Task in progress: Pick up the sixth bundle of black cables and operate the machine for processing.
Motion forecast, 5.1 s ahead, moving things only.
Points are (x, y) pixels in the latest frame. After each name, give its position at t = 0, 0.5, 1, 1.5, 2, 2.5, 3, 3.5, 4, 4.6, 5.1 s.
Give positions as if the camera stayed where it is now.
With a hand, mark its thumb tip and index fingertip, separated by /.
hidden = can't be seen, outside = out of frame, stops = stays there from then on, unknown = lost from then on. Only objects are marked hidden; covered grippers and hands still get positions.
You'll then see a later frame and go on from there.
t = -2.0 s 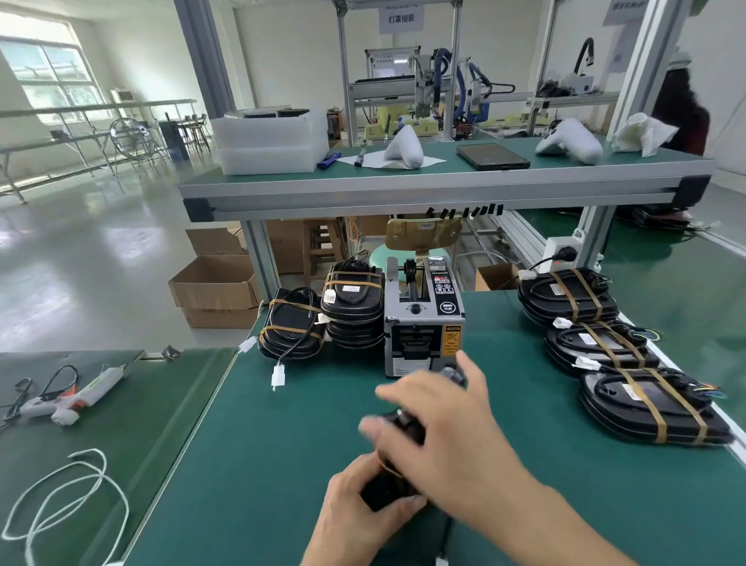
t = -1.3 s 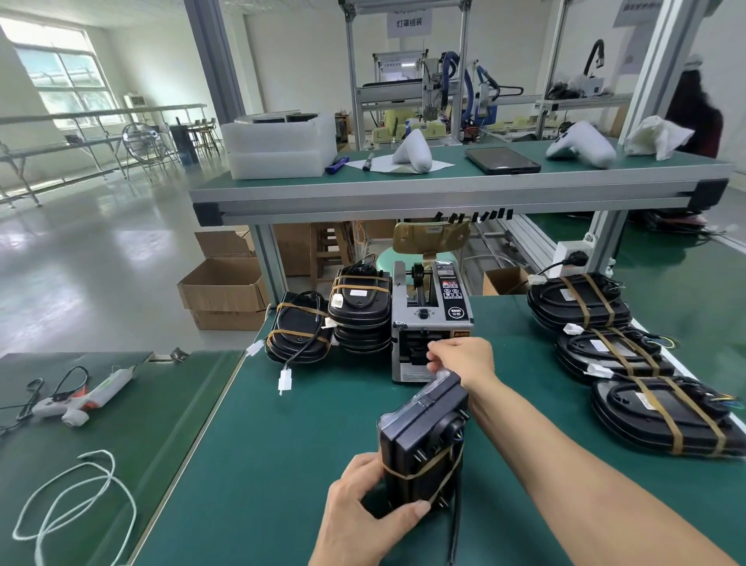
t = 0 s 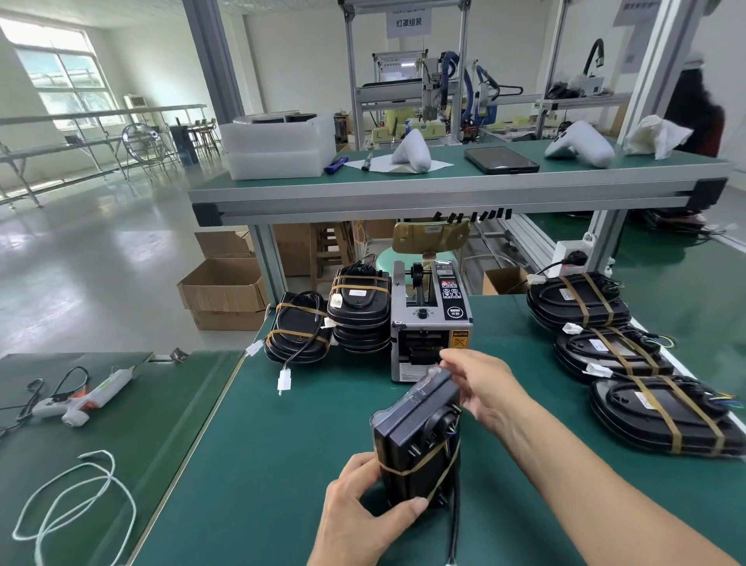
black cable bundle with tan bands: (417, 442) (417, 449) (417, 449) (417, 449) (417, 449) (416, 448) (416, 449) (415, 449) (413, 449) (415, 445) (395, 434)
left hand: (427, 509)/(418, 466) (425, 507)/(416, 471) (425, 507)/(415, 470) (425, 505)/(415, 466) (426, 506)/(415, 466) (426, 506)/(415, 466) (425, 505)/(416, 466) (424, 505)/(415, 468) (424, 507)/(415, 470) (422, 506)/(413, 470) (398, 476)/(387, 443)
right hand: (437, 355)/(440, 356) (431, 384)/(435, 388) (423, 395)/(425, 400) (427, 396)/(427, 402) (427, 393)/(429, 401) (428, 390)/(432, 401) (419, 388)/(436, 403) (411, 385)/(431, 398) (405, 387)/(424, 376) (418, 378)/(416, 364) (497, 451)/(491, 446)

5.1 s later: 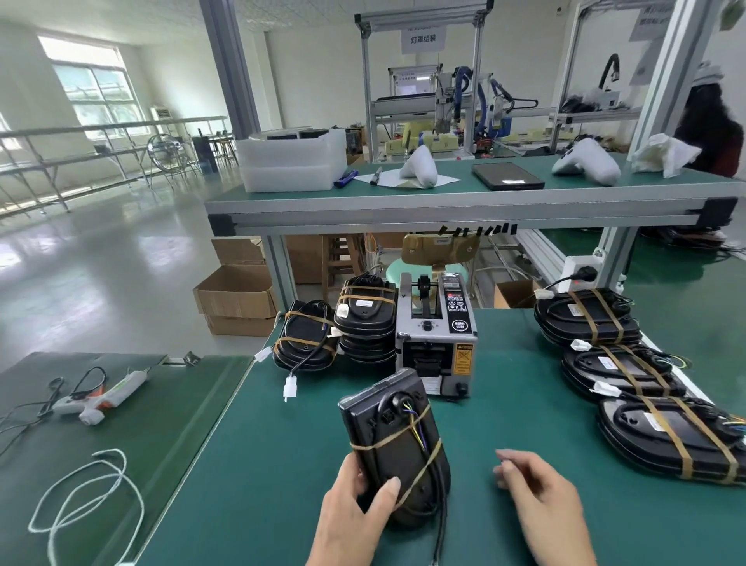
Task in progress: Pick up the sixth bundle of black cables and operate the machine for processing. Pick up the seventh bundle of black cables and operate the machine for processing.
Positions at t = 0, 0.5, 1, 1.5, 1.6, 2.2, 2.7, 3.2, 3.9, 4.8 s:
black cable bundle with tan bands: (395, 445) (307, 382) (297, 317) (308, 309) (307, 312) stops
black cable bundle with tan bands: (675, 439) (675, 439) (675, 439) (675, 439) (675, 439) (675, 439) (675, 439) (675, 439) (675, 439) (660, 429)
left hand: (397, 487)/(387, 454) (283, 398)/(298, 395) (276, 309)/(277, 333) (287, 294)/(286, 319) (284, 297)/(281, 327) (260, 314)/(272, 322) (280, 421)/(295, 440) (362, 484)/(344, 507) (354, 472)/(338, 503) (360, 481)/(341, 509)
right hand: (499, 467)/(493, 462) (485, 473)/(479, 475) (478, 475)/(474, 455) (477, 481)/(474, 463) (477, 482)/(474, 460) (479, 477)/(478, 460) (483, 472)/(479, 476) (491, 472)/(485, 482) (630, 463)/(617, 478) (627, 438)/(623, 460)

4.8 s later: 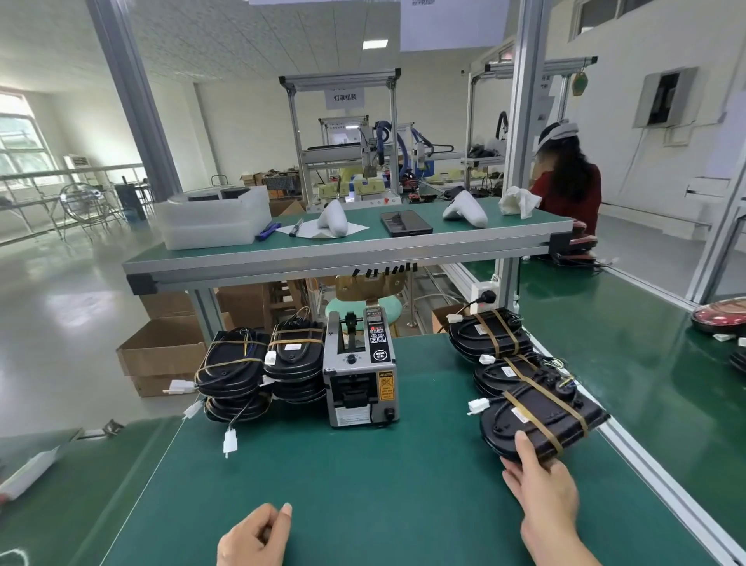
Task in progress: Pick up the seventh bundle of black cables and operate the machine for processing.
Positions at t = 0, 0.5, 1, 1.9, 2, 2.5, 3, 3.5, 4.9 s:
black cable bundle with tan bands: (541, 421) (380, 433) (367, 479) stops
left hand: (295, 521)/(274, 552) (293, 519)/(272, 551) (289, 512)/(275, 545) (308, 490)/(320, 463) (312, 497)/(323, 469) (319, 505)/(322, 475) (320, 498)/(325, 479) stops
right hand: (519, 434)/(520, 454) (415, 458)/(413, 426) (392, 475)/(383, 438) (393, 470)/(383, 422) (394, 468)/(383, 420) (394, 463)/(379, 415) (380, 468)/(375, 422) (363, 393)/(361, 398) (356, 388)/(360, 391)

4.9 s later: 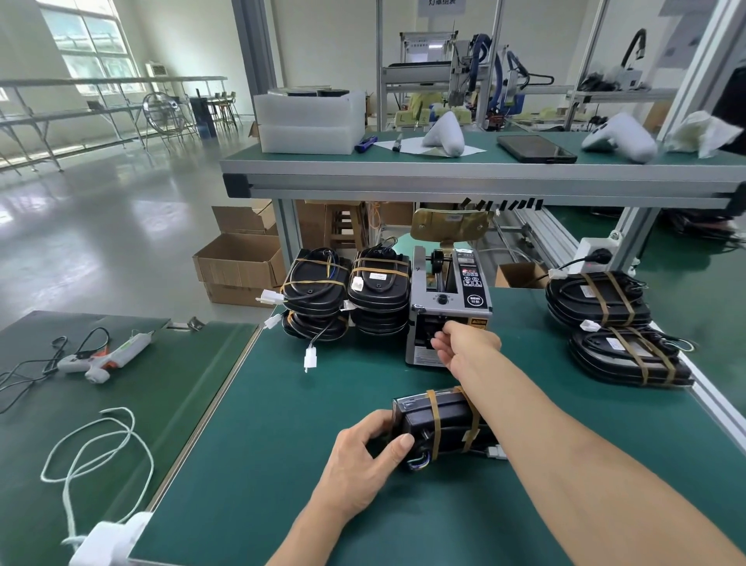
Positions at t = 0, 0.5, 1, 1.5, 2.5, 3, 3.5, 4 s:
right hand: (441, 330)/(445, 334) (449, 336)/(446, 342) (420, 395)/(422, 409) (414, 395)/(420, 414) (414, 398)/(421, 418) (411, 399)/(420, 417) (412, 391)/(431, 388) (443, 373)/(437, 371)

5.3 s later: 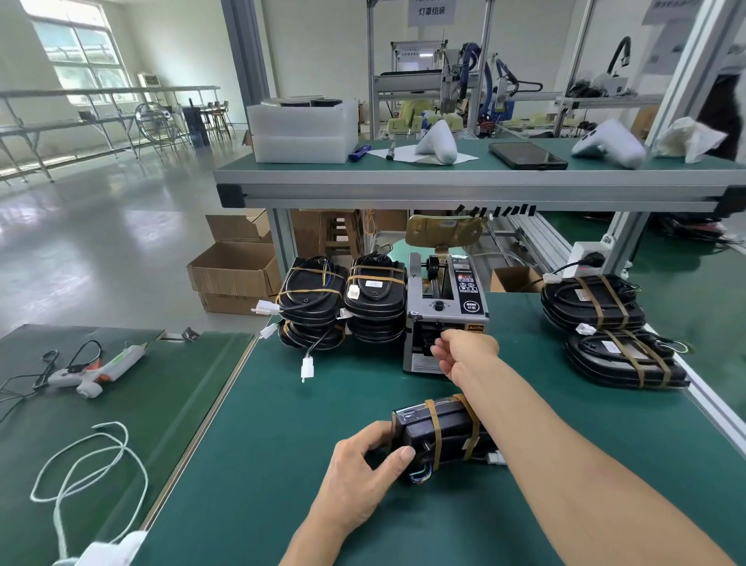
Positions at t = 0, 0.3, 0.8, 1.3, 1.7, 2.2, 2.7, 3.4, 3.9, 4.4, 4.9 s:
black cable bundle with tan bands: (449, 433) (447, 433) (453, 430) (453, 431) (452, 431) (452, 431) (452, 432) (452, 431) (450, 416) (422, 426) (426, 431)
left hand: (409, 441)/(409, 426) (410, 441)/(409, 427) (409, 442)/(409, 428) (409, 441)/(409, 424) (407, 444)/(409, 432) (408, 445)/(408, 433) (410, 442)/(411, 428) (409, 446)/(412, 429) (412, 441)/(411, 413) (425, 462)/(417, 447) (423, 464)/(418, 446)
right hand: (442, 339)/(443, 339) (440, 341)/(441, 340) (475, 331)/(474, 337) (492, 398)/(492, 409) (485, 398)/(485, 407) (482, 391)/(486, 412) (477, 392)/(488, 407) (503, 395)/(480, 406) (484, 366)/(488, 375) (384, 426)/(417, 396) (461, 346)/(457, 349)

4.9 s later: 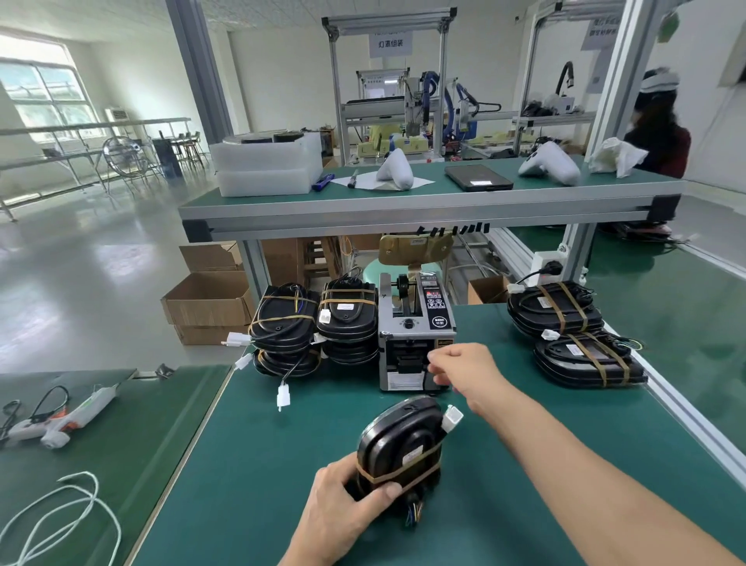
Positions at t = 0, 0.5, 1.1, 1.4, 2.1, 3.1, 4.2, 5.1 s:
right hand: (432, 361)/(428, 364) (412, 357)/(418, 358) (411, 356)/(417, 356) (424, 376)/(426, 379) (417, 403)/(419, 410) (415, 402)/(416, 407) (415, 406)/(420, 403) (430, 433)/(419, 411)

